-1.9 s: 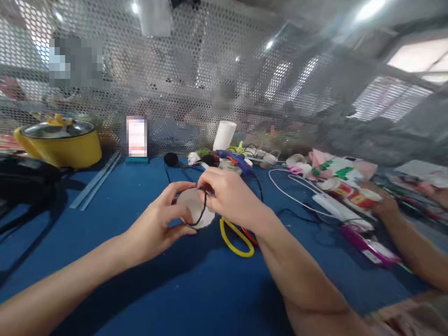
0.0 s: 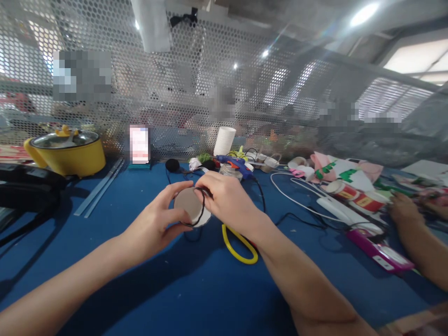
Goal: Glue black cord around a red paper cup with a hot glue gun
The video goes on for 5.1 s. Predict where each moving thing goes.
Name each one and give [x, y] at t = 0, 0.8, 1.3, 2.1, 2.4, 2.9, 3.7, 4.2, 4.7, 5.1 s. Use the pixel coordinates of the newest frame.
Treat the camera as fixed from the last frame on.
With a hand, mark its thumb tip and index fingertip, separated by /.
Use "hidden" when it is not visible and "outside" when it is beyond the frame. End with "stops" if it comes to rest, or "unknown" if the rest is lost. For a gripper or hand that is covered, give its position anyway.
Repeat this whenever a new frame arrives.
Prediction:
black cord-wrapped cup with handle: [192, 207] [180, 204] [177, 207] [181, 207] [177, 205] [186, 225] [193, 257] [191, 251] [187, 245] [177, 201]
left hand: [188, 219]/[190, 226] [184, 213]/[176, 183] [189, 218]/[173, 178] [190, 222]/[185, 197] [187, 226]/[184, 188] [169, 245]/[186, 176] [169, 264]/[162, 252] [165, 260]/[160, 244] [164, 242]/[158, 231] [192, 223]/[189, 186]
right hand: [198, 189]/[196, 194] [206, 174]/[213, 183] [186, 193]/[186, 198] [192, 185]/[190, 185] [195, 211]/[187, 193] [209, 223]/[209, 216] [228, 252]/[218, 240] [226, 244]/[215, 234] [219, 228]/[212, 221] [189, 207]/[188, 193]

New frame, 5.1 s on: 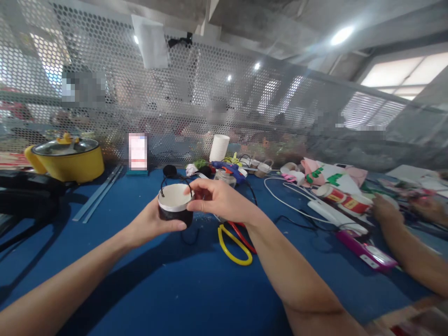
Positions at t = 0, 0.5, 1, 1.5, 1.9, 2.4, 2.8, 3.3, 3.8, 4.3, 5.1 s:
black cord-wrapped cup with handle: [176, 204] [178, 204] [184, 212] [172, 197] [192, 175] [244, 141] [235, 145] [236, 147] [238, 148] [236, 152] [238, 156]
left hand: [190, 224]/[187, 190] [183, 217]/[178, 187] [173, 212]/[192, 196] [182, 209]/[171, 185] [181, 211]/[172, 184] [170, 203]/[168, 202] [171, 204]/[169, 203] [173, 206]/[171, 205] [172, 206]/[171, 205] stops
right hand: [187, 209]/[186, 197] [201, 175]/[207, 192] [196, 212]/[204, 217] [187, 197]/[187, 178] [205, 156]/[208, 159] [245, 134]/[246, 134] [241, 137]/[242, 137] [244, 140]/[246, 140] [249, 138]/[249, 139] [243, 143]/[246, 139] [222, 139]/[222, 135]

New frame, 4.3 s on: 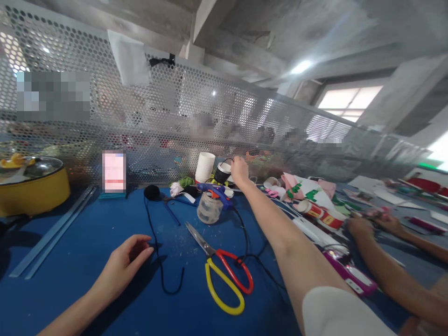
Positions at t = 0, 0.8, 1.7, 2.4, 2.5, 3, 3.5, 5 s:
red and white paper cup: hidden [205, 162] [199, 140] [158, 288] [161, 278] [161, 279] [145, 273] [147, 290]
blue hot glue gun: [215, 192] [215, 192] [215, 192] [215, 192] [215, 192] [215, 192] [219, 192] [208, 264]
left hand: [153, 246]/[152, 242] [152, 249]/[152, 244] [146, 240]/[144, 232] [162, 307]/[164, 267] [163, 300]/[162, 262] [164, 282]/[166, 286] [152, 275]/[150, 276] [159, 294]/[157, 291]
right hand: [229, 162]/[232, 158] [208, 159]/[208, 154] [212, 138]/[206, 134] [161, 298]/[161, 267] [159, 314]/[163, 266] [160, 306]/[165, 254] [224, 191]/[226, 201] [201, 297]/[207, 306]

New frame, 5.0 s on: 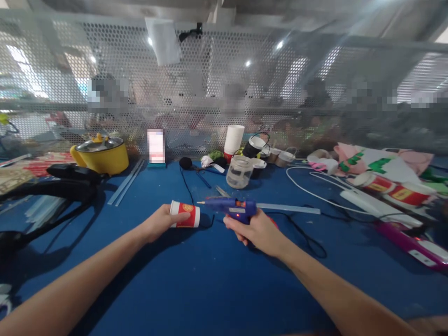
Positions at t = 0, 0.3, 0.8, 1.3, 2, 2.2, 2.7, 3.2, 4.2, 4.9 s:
blue hot glue gun: [232, 207] [232, 212] [230, 216] [229, 219] [231, 219] [231, 221] [232, 223] [231, 225] [230, 221] [241, 214]
left hand: [194, 215]/[192, 219] [193, 211]/[192, 214] [191, 209]/[191, 213] [191, 208]/[192, 212] [192, 207]/[191, 213] [192, 208]/[193, 213] [192, 206]/[192, 213] [193, 206]/[192, 211] [192, 206]/[192, 211] [191, 202]/[189, 208]
right hand: [225, 218]/[230, 227] [227, 223]/[239, 235] [224, 227]/[236, 238] [226, 229]/[230, 238] [225, 227]/[224, 231] [225, 228]/[223, 232] [226, 232]/[224, 233] [228, 230]/[225, 236] [224, 230]/[236, 243] [230, 224]/[236, 235]

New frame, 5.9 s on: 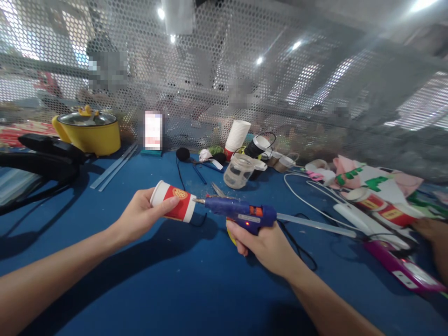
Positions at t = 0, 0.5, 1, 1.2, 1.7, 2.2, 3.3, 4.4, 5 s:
blue hot glue gun: [244, 213] [242, 214] [241, 213] [244, 211] [245, 213] [244, 209] [242, 222] [245, 210] [242, 222]
right hand: [228, 222]/[240, 244] [225, 223]/[233, 242] [225, 224]/[233, 243] [227, 221]/[236, 240] [229, 225]/[237, 244] [228, 219]/[238, 242] [225, 231]/[232, 248] [227, 219]/[239, 244] [225, 232]/[232, 250]

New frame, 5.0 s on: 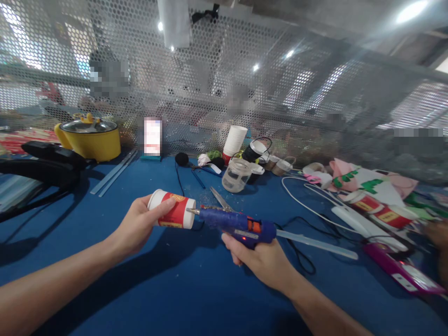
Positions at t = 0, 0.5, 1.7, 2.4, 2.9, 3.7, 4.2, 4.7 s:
blue hot glue gun: [240, 226] [243, 222] [240, 225] [245, 213] [242, 226] [239, 204] [255, 166] [250, 163]
left hand: [180, 198]/[182, 201] [176, 199]/[178, 201] [176, 200]/[177, 201] [177, 208]/[178, 209] [177, 197]/[179, 200] [176, 208]/[175, 211] [175, 193]/[174, 196] [173, 192]/[176, 202]
right hand: [223, 235]/[230, 253] [225, 233]/[232, 250] [224, 236]/[231, 253] [227, 224]/[232, 244] [224, 235]/[234, 255] [227, 213]/[229, 232] [245, 172]/[247, 176] [255, 156]/[255, 170]

